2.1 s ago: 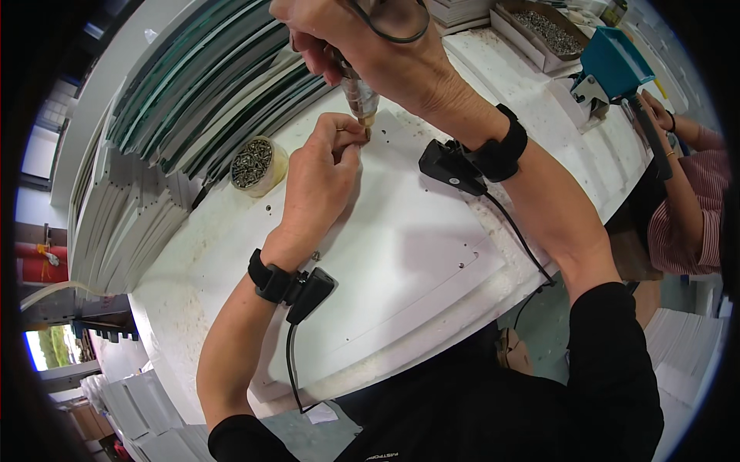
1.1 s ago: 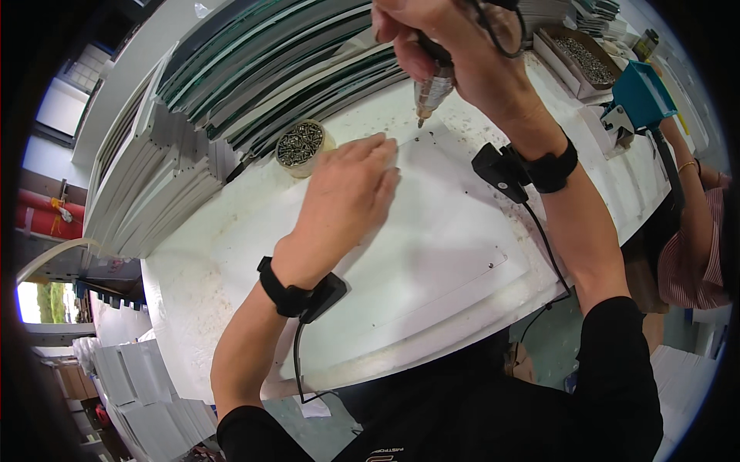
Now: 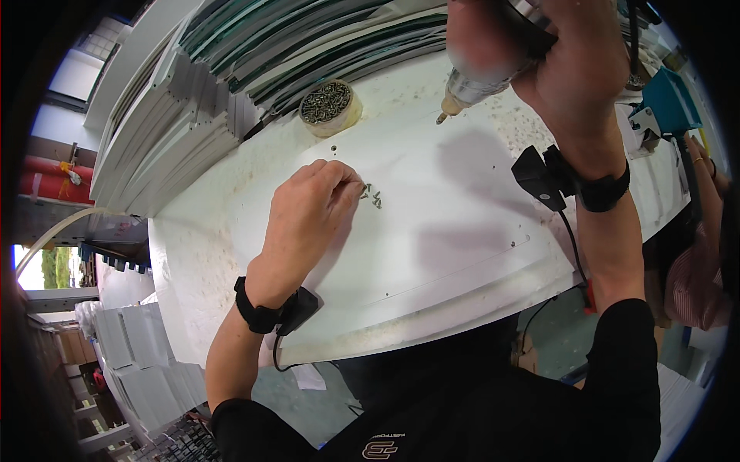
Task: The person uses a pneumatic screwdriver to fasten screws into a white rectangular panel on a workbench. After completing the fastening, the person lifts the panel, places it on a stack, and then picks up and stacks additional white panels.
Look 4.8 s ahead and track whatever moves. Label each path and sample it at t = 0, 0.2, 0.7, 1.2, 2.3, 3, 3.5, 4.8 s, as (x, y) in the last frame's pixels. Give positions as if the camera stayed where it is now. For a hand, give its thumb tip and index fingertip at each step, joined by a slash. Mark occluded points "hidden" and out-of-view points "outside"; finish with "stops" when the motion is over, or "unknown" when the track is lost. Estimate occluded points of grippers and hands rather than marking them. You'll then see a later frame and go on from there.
pneumatic screwdriver: (509, 52) (503, 90) (513, 159) (504, 178) (222, 355) (173, 393) (181, 374) (200, 366)
small metal screw: hidden hidden (363, 178) (351, 180) (313, 313) (271, 333) (280, 325) hidden
left hand: (354, 188)/(351, 179) (351, 190)/(347, 183) (353, 191)/(350, 182) (338, 195)/(335, 192) (285, 339)/(272, 325) (283, 319)/(270, 310) (288, 320)/(276, 309) (299, 341)/(281, 320)

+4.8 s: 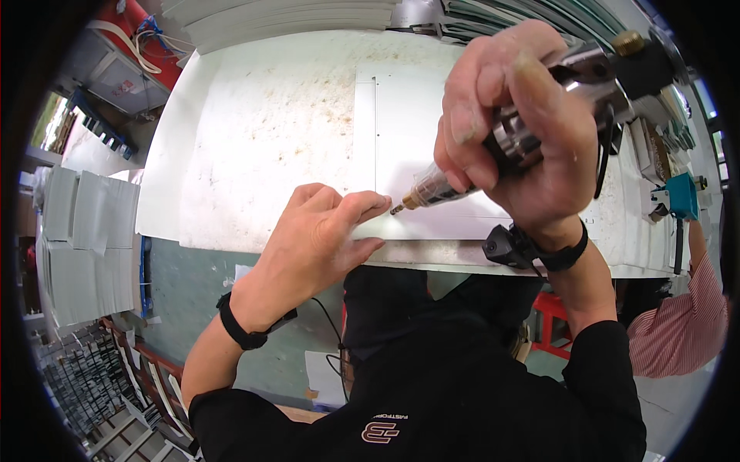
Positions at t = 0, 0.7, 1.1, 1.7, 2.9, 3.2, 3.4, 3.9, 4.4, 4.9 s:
pneumatic screwdriver: (532, 129) (635, 116) (642, 128) (659, 110) outside outside outside outside outside outside
white rectangular panel: (472, 150) (472, 150) (472, 150) (472, 150) (472, 150) (472, 150) (472, 150) (472, 150) (471, 162) (471, 165)
small metal screw: hidden hidden (495, 148) (436, 155) (388, 78) stops
left hand: (370, 242)/(384, 200) (504, 143)/(507, 131) (506, 148)/(509, 142) (468, 141)/(463, 128) (387, 77)/(383, 60) (379, 75)/(383, 58) (375, 77)/(383, 59) (379, 91)/(381, 63) (372, 123)/(386, 98) (368, 122)/(385, 99)
right hand: (552, 60)/(501, 86) (640, 78)/(622, 83) (647, 96)/(628, 97) unknown

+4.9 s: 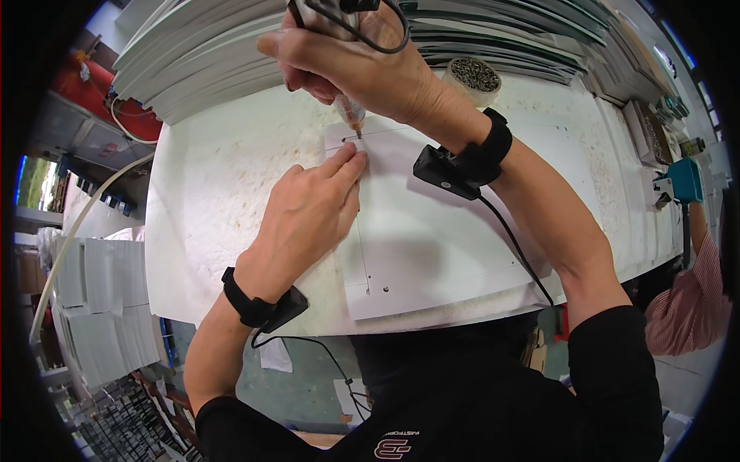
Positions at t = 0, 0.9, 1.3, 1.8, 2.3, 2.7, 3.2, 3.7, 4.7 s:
pneumatic screwdriver: (345, 64) (638, 138) (644, 146) (597, 125) (578, 115) (579, 119) (573, 111) (498, 98) (336, 77)
white rectangular panel: (460, 206) (477, 189) stops
small metal screw: hidden hidden hidden (402, 202) (406, 202) (402, 200) (399, 200) (380, 195) (349, 148)
left hand: (347, 188)/(361, 159) (500, 176)/(498, 168) (494, 187)/(488, 178) (410, 214)/(400, 202) (403, 216)/(391, 201) (401, 215)/(391, 199) (400, 216)/(387, 199) (373, 204)/(363, 186) (343, 173)/(332, 131)
right hand: (261, 43)/(290, 69) (658, 96)/(632, 82) (671, 110)/(643, 87) (652, 41)/(620, 42) unknown

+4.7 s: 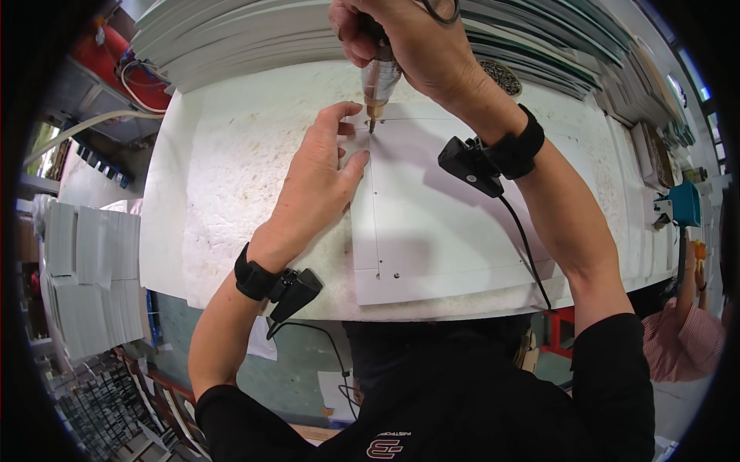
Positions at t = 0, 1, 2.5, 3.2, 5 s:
pneumatic screwdriver: (383, 52) (566, 155) (645, 291) (666, 227) (614, 244)
small metal screw: hidden hidden hidden (483, 154) (406, 250)
left hand: (360, 156)/(354, 113) (454, 231)/(450, 210) (545, 319)/(547, 306) (514, 165)/(514, 161) (420, 282)/(405, 260)
right hand: outside/(346, 17) (618, 55)/(565, 49) (670, 255)/(656, 254) (685, 198)/(671, 195) (710, 168)/(676, 174)

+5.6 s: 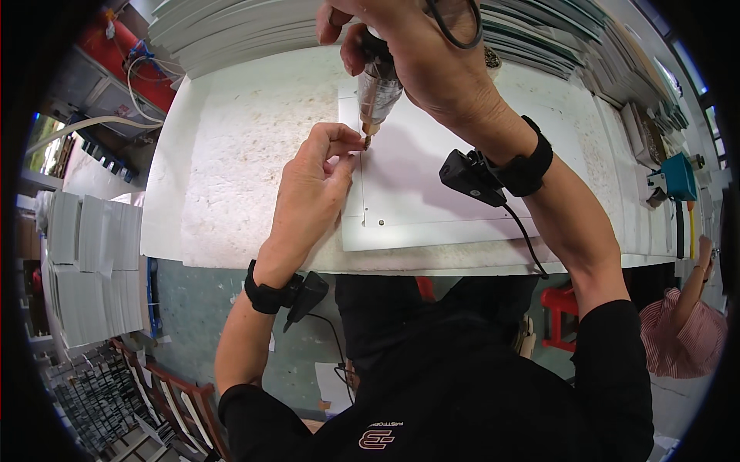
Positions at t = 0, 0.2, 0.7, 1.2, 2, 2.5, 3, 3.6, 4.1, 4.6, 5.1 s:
pneumatic screwdriver: (380, 60) (374, 61) (343, 68) (390, 64) (627, 133) (640, 143) (638, 149) (642, 154) (613, 156) (558, 136) (555, 135)
white rectangular panel: (468, 150) (468, 150) (467, 151) (476, 150) (483, 157) stops
small metal screw: hidden hidden hidden hidden hidden hidden hidden hidden (353, 191) (369, 209) (366, 203)
left hand: (346, 159)/(352, 138) (346, 157)/(351, 138) (359, 194)/(364, 173) (358, 198)/(368, 178) (512, 146)/(513, 137) (516, 144)/(513, 141) (446, 193)/(470, 181) (433, 210)/(449, 197) (366, 185)/(374, 179) (352, 206)/(345, 194) (352, 209)/(344, 198)
right hand: outside outside (275, 18)/(292, 49) (338, 6)/(332, 44) (633, 86)/(611, 86) (653, 101)/(631, 98) (652, 110)/(633, 110) (655, 125)/(639, 120) (671, 108)/(656, 103) (637, 71)/(609, 69) (645, 69)/(608, 70)

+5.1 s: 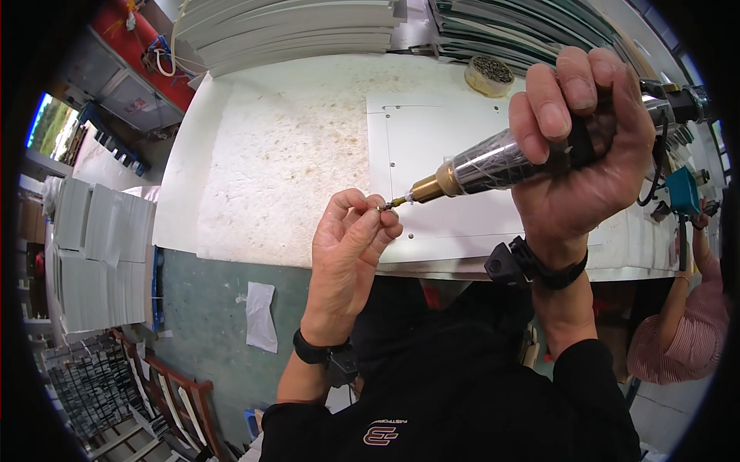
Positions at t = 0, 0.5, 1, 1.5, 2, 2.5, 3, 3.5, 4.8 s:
pneumatic screwdriver: (561, 146) (558, 145) (548, 138) (483, 160) (456, 157) (425, 156) (484, 156) (653, 160) (635, 169)
white rectangular panel: (495, 167) (495, 167) (495, 167) (495, 167) (495, 167) (488, 163) (493, 155) (526, 158) (526, 158)
small metal screw: (380, 208) (386, 209) (393, 213) (400, 217) (402, 218) (398, 225) (398, 190) stops
left hand: (371, 210)/(363, 200) (375, 212)/(371, 203) (382, 215)/(378, 205) (389, 229)/(386, 212) (384, 231)/(385, 211) (402, 264)/(396, 241) (399, 245)/(399, 217) (494, 179)/(500, 164) (485, 214)/(476, 198)
right hand: (641, 85)/(608, 87) (635, 79)/(603, 84) (629, 31)/(567, 22) outside/(465, 61) (402, 26)/(414, 71) (323, 143)/(364, 156) outside/(432, 80) (683, 121)/(661, 98) (682, 126)/(665, 130)

